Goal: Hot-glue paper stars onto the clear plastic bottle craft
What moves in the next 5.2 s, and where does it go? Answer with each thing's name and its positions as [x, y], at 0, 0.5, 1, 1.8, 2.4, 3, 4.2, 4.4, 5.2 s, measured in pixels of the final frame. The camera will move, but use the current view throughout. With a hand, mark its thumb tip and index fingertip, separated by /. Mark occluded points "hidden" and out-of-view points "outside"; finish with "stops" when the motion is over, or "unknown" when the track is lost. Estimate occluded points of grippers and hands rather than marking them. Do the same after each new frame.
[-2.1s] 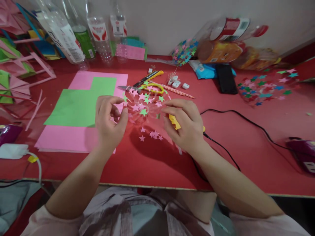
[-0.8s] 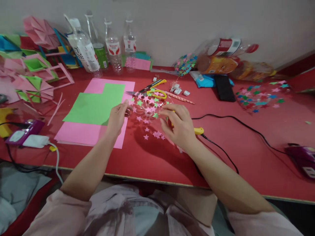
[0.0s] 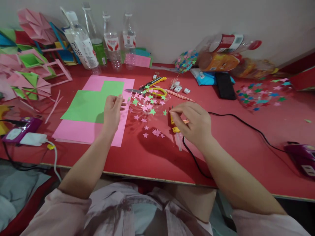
yellow hot glue gun: [176, 123] [176, 123] [176, 123] [176, 123] [176, 123] [176, 123] [187, 120] [178, 133] [175, 134]
small pink paper star: [146, 135] [146, 135] [146, 135] [147, 138] [156, 135] [163, 135] [145, 115] [145, 115] [145, 117]
left hand: [122, 92]/[120, 100] [140, 110]/[136, 114] [135, 108]/[132, 121] [141, 116]/[139, 126] [150, 124]/[147, 132] [158, 133]/[157, 142] [140, 117]/[140, 124] stops
right hand: [171, 114]/[169, 116] [152, 135]/[154, 134] [144, 137]/[148, 139] [145, 139]/[148, 138] [155, 137]/[154, 139] [164, 132]/[163, 133] [179, 126]/[182, 122] [171, 140]/[172, 134] [168, 139]/[174, 141]

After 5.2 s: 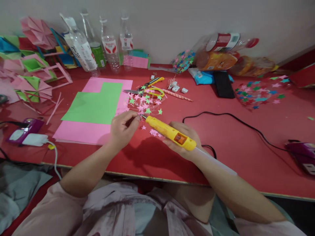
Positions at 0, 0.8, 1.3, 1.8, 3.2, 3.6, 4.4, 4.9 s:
yellow hot glue gun: [171, 132] [171, 132] [171, 133] [171, 132] [173, 116] stops
small pink paper star: [140, 117] [140, 116] [140, 116] [141, 116] [152, 130] [154, 132] [149, 123] [149, 124]
left hand: [138, 117]/[138, 124] [138, 117]/[138, 123] [137, 117]/[139, 123] [138, 117]/[139, 124] [150, 131]/[149, 137] [152, 133]/[150, 139] [143, 122]/[146, 119] [143, 123]/[146, 120]
right hand: [163, 138]/[169, 140] [162, 137]/[172, 140] [162, 137]/[174, 140] [162, 138]/[174, 140] [172, 124]/[170, 121] [159, 134]/[156, 136] [154, 123]/[154, 124] [154, 122]/[154, 126]

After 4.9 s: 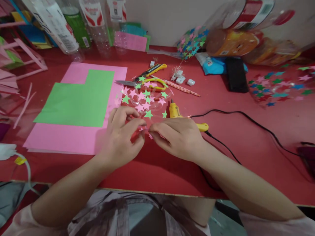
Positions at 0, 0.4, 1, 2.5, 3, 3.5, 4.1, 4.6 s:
small pink paper star: [148, 130] [148, 129] [147, 128] [146, 122] [144, 122] [143, 121] [145, 122] [146, 123]
left hand: [140, 128]/[144, 125] [142, 128]/[145, 126] [142, 127]/[144, 127] [144, 121]/[142, 124] stops
right hand: [154, 128]/[154, 133] [154, 127]/[153, 130] [153, 127]/[153, 130] [154, 125]/[150, 124] [152, 118]/[153, 103] [155, 118]/[159, 110] [151, 126]/[149, 124] [148, 124]/[149, 125]

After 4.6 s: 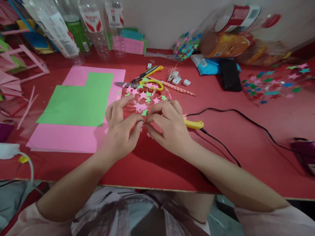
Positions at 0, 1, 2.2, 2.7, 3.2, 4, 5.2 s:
clear plastic bottle craft with pink and green stars: [145, 101] [140, 104] [141, 104] [141, 104] [141, 103] [140, 104] [136, 103]
left hand: [140, 121]/[143, 121] [132, 113]/[132, 113] [132, 115]/[133, 117] [133, 115]/[133, 116] [131, 114]/[132, 115] [124, 107]/[125, 106] [135, 108]/[134, 106]
right hand: [145, 122]/[146, 123] [145, 126]/[137, 129] [142, 122]/[137, 123] [143, 121]/[142, 126] [152, 125]/[150, 119] [162, 127]/[161, 130] [140, 103]/[141, 106]

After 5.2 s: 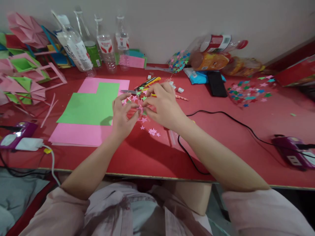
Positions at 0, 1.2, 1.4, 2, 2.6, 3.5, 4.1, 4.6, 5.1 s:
yellow hot glue gun: [179, 120] [179, 120] [179, 120] [179, 120] [179, 120] [179, 120] [179, 120] [170, 119] [178, 134]
small pink paper star: [143, 128] [143, 128] [143, 128] [144, 131] [158, 134] [159, 134] [158, 132] [138, 118] [140, 115]
left hand: [139, 109]/[139, 108] [135, 109]/[135, 106] [137, 116]/[139, 114] [137, 118]/[141, 119] [155, 137]/[153, 138] [154, 132]/[150, 141] [154, 133]/[153, 142] [134, 118]/[135, 127] [137, 116]/[138, 122]
right hand: [144, 104]/[144, 107] [158, 129]/[157, 130] [154, 132]/[156, 133] [144, 133]/[146, 134] [163, 133]/[160, 135] [163, 132]/[163, 135] [162, 139]/[158, 140] [180, 124]/[175, 120] [166, 137]/[169, 134]

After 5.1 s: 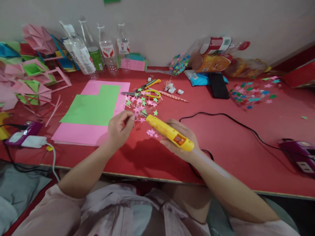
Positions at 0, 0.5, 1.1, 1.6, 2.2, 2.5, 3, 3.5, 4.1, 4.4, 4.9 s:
yellow hot glue gun: [170, 133] [167, 135] [167, 134] [167, 134] [166, 135] [167, 134] [185, 121] [171, 122] [163, 111] stops
small pink paper star: [136, 115] [138, 117] [137, 117] [137, 117] [138, 117] [138, 117] [141, 119] [153, 120] [145, 127] [142, 117] hidden
left hand: [133, 116]/[134, 122] [136, 119]/[137, 125] [136, 119]/[138, 125] [136, 119]/[137, 125] [136, 119]/[137, 125] [135, 119]/[137, 125] [135, 119]/[137, 126] [148, 120]/[148, 126] [145, 128]/[144, 134] [143, 119]/[144, 122] [146, 123]/[150, 118]
right hand: [160, 137]/[164, 134] [157, 140]/[164, 141] [157, 138]/[167, 142] [157, 138]/[167, 142] [156, 138]/[167, 142] [156, 138]/[166, 142] [173, 123]/[179, 124] [174, 123]/[172, 117] [152, 128]/[150, 130] [160, 121]/[158, 125] [154, 123]/[154, 126]

